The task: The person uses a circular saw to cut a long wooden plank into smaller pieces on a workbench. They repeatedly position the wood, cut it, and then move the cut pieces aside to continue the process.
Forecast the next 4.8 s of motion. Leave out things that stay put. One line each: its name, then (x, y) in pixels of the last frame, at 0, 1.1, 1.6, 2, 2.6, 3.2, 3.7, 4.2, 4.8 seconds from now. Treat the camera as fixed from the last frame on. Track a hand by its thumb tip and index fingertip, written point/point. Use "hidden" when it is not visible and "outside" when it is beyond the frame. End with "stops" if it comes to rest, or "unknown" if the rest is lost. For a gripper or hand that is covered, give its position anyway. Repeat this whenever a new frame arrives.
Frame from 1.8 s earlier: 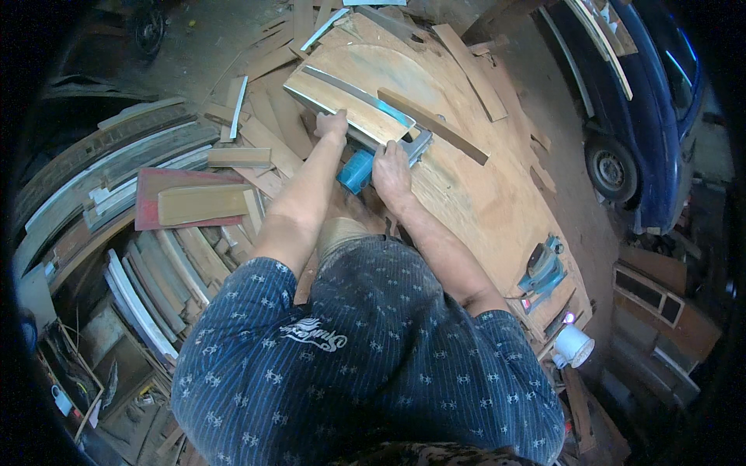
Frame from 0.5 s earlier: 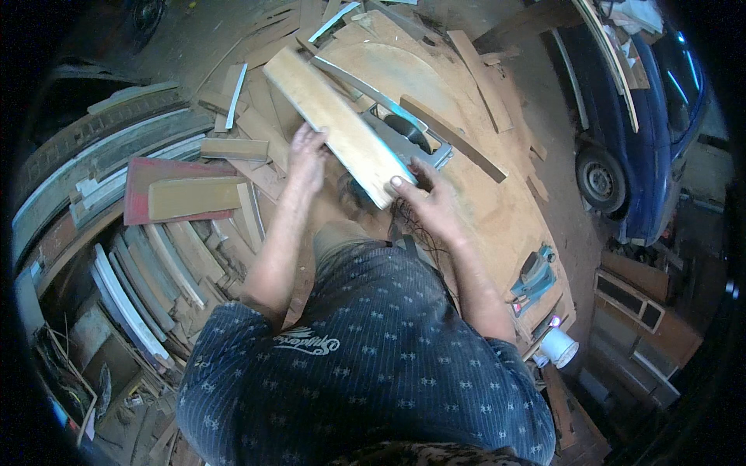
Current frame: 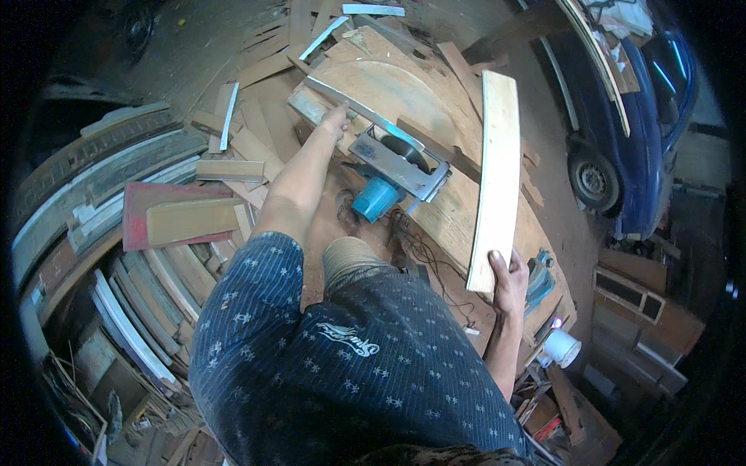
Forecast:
blue circular saw: (390, 175) (390, 175) (404, 174) (419, 170) (432, 144) (441, 160) (426, 149) (411, 147) (450, 137)
pale plank with blue edge: (498, 181) (531, 221) (531, 248) (521, 238) (506, 221) (499, 211) (502, 210) (502, 210) hidden
thin offcut strip with blue paint: (364, 112) outside (346, 31) (346, 31) hidden hidden hidden hidden hidden
left hand: (348, 102)/(350, 110) (319, 15)/(313, 15) (377, 203)/(354, 174) (392, 190)/(367, 168) (396, 164)/(371, 139) (398, 180)/(372, 159) (333, 272)/(315, 267) (277, 243)/(269, 239) (256, 173)/(257, 177)
right hand: (492, 253)/(494, 241) (520, 270)/(516, 260) (525, 281)/(522, 275) (516, 271)/(515, 266) (506, 259)/(510, 251) (480, 246)/(483, 238) (398, 178)/(403, 175) (420, 172)/(423, 171) (434, 167)/(442, 169)

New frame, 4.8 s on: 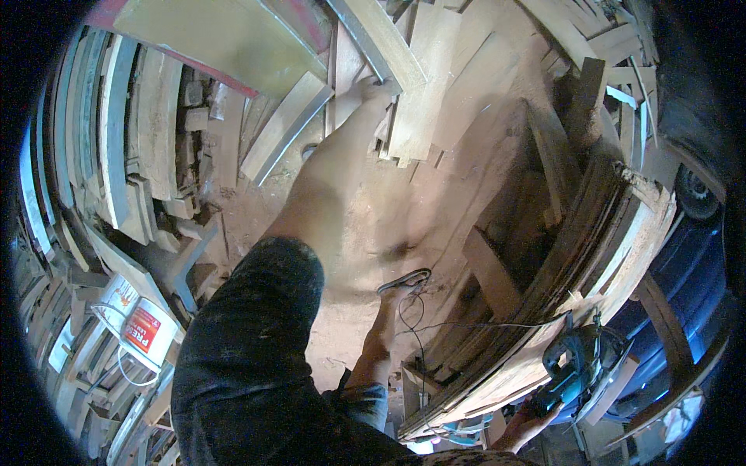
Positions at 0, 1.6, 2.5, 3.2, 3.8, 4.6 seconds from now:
blue circular saw: (580, 367) (577, 372) (580, 373) (576, 385) (577, 375) (577, 374)
pale plank with brown stripe: (286, 128) (410, 196) (427, 199) stops
pale plank with grey stripe: (375, 37) (432, 202) (439, 207) stops
thin pale board: (424, 82) (424, 82) (424, 93) (387, 87) stops
thin brown board: (480, 87) (480, 87) (480, 87) (480, 111) (449, 147) (393, 100)
left hand: (390, 78)/(380, 79) (426, 206)/(415, 169) (385, 149)/(386, 130) (442, 142)/(431, 123) (410, 178)/(412, 167) (359, 147)/(373, 145)
right hand: (560, 406)/(553, 390) (559, 406)/(554, 392) (562, 409)/(555, 393) (556, 417)/(558, 405) (557, 413)/(552, 397) (561, 412)/(557, 396)

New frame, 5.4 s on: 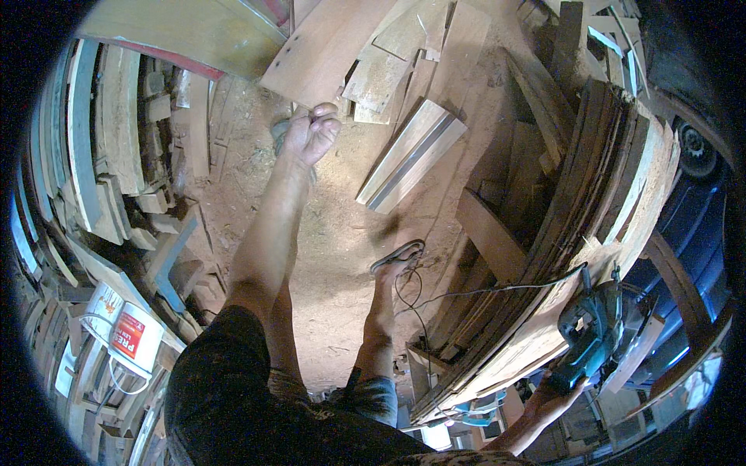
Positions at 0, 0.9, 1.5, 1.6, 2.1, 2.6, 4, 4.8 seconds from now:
blue circular saw: (597, 334) (603, 342) (597, 331) (593, 332) (613, 338) (606, 394) stops
pale plank with brown stripe: (401, 153) (404, 138) (405, 169) (391, 186) (393, 450) outside outside outside
pale plank with grey stripe: (418, 163) (427, 148) (414, 186) (407, 208) (439, 384) (518, 464) (502, 383) (505, 394)
left hand: (313, 101)/(334, 87) (407, 169)/(380, 142) (404, 188)/(393, 169) (397, 197)/(388, 175) (376, 400)/(368, 355) outside/(508, 465) outside/(615, 464) outside
right hand: (585, 380)/(579, 361) (587, 383)/(589, 368) (581, 376)/(577, 358) (579, 374)/(571, 354) (572, 333)/(569, 314) outside/(493, 442) (497, 397)/(500, 391) outside

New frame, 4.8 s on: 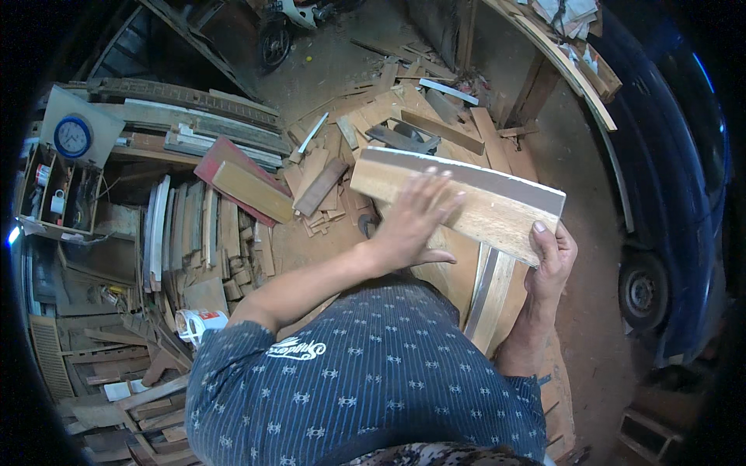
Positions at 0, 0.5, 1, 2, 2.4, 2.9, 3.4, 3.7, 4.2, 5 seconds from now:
pale plank with brown stripe: (460, 200) (449, 173) (481, 190) (480, 179) (479, 169) (474, 160) (469, 154) (463, 152) (452, 145) (427, 137)
left hand: (450, 243)/(453, 191) (448, 162)/(443, 156) (436, 166)/(422, 152) (469, 191)/(469, 201) (431, 172)/(423, 151) (427, 175)/(418, 147) (419, 164)/(406, 153) (414, 164)/(413, 166) (412, 161)/(415, 163) (404, 139)/(406, 152)
right hand: (543, 224)/(532, 212) (468, 267)/(496, 223) (518, 252)/(530, 220) (516, 224)/(504, 200) (520, 204)/(504, 184) (513, 195)/(499, 178) (506, 188)/(491, 171) (500, 185)/(487, 170) (480, 173)/(469, 160) (443, 156)/(437, 147)

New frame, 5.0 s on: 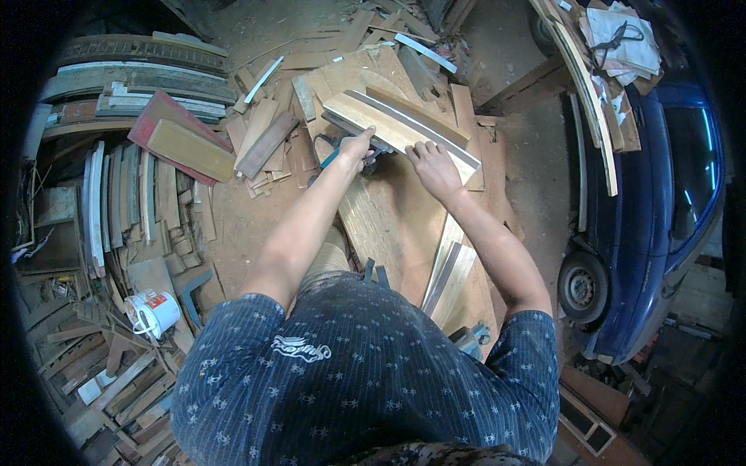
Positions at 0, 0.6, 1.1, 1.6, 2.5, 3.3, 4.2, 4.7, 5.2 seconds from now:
pale plank with brown stripe: (402, 132) (391, 127) (375, 118) (359, 111) (345, 106) (339, 104) (307, 118) (350, 195) (447, 241)
left hand: (372, 126)/(372, 139) (363, 120)/(362, 136) (358, 117)/(341, 119) (379, 130)/(354, 126) (361, 119)/(337, 110) (333, 104)/(325, 109) (299, 114)/(300, 116) (350, 212)/(346, 200) (407, 261)/(407, 247)
right hand: (420, 164)/(413, 151) (435, 179)/(437, 173) (417, 163)/(418, 159) (394, 149)/(395, 146) (370, 164)/(375, 154) (357, 154)/(365, 139) (349, 172)/(359, 150) (401, 256)/(405, 251) (438, 281)/(432, 282)

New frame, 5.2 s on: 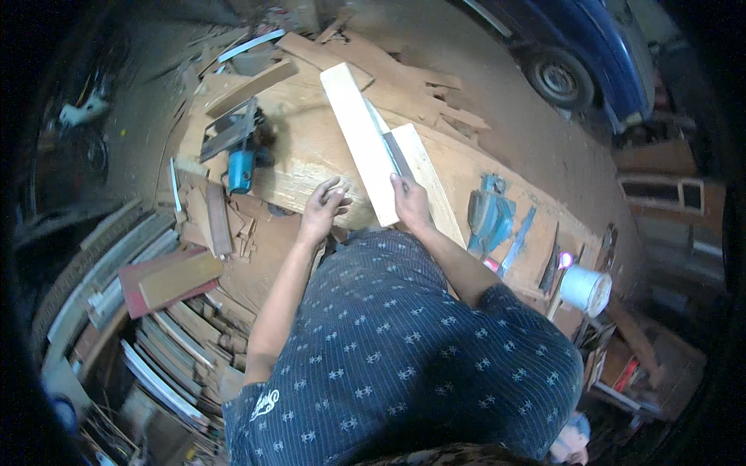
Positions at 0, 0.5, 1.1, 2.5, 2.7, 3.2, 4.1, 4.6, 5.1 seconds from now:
pale plank with brown stripe: (364, 142) (355, 159) stops
pale plank with grey stripe: (422, 181) (420, 182) (424, 136) (308, 103) (294, 97) (296, 85) (286, 88) (281, 95) (274, 98)
left hand: (339, 189)/(336, 180) (311, 212)/(310, 209) (411, 227)/(422, 167) (220, 237)/(274, 224) (214, 449)/(267, 439) (226, 174)/(238, 156) (209, 208)/(211, 199) (273, 134)/(247, 122) (268, 133)/(243, 122)
right hand: (392, 178)/(394, 183) (413, 212)/(438, 183) (437, 123)/(401, 129) (394, 109)/(377, 71) (378, 98)/(356, 57) (391, 64)/(358, 35) (368, 73)/(347, 46) (372, 87)/(351, 58) (362, 91)/(341, 63)

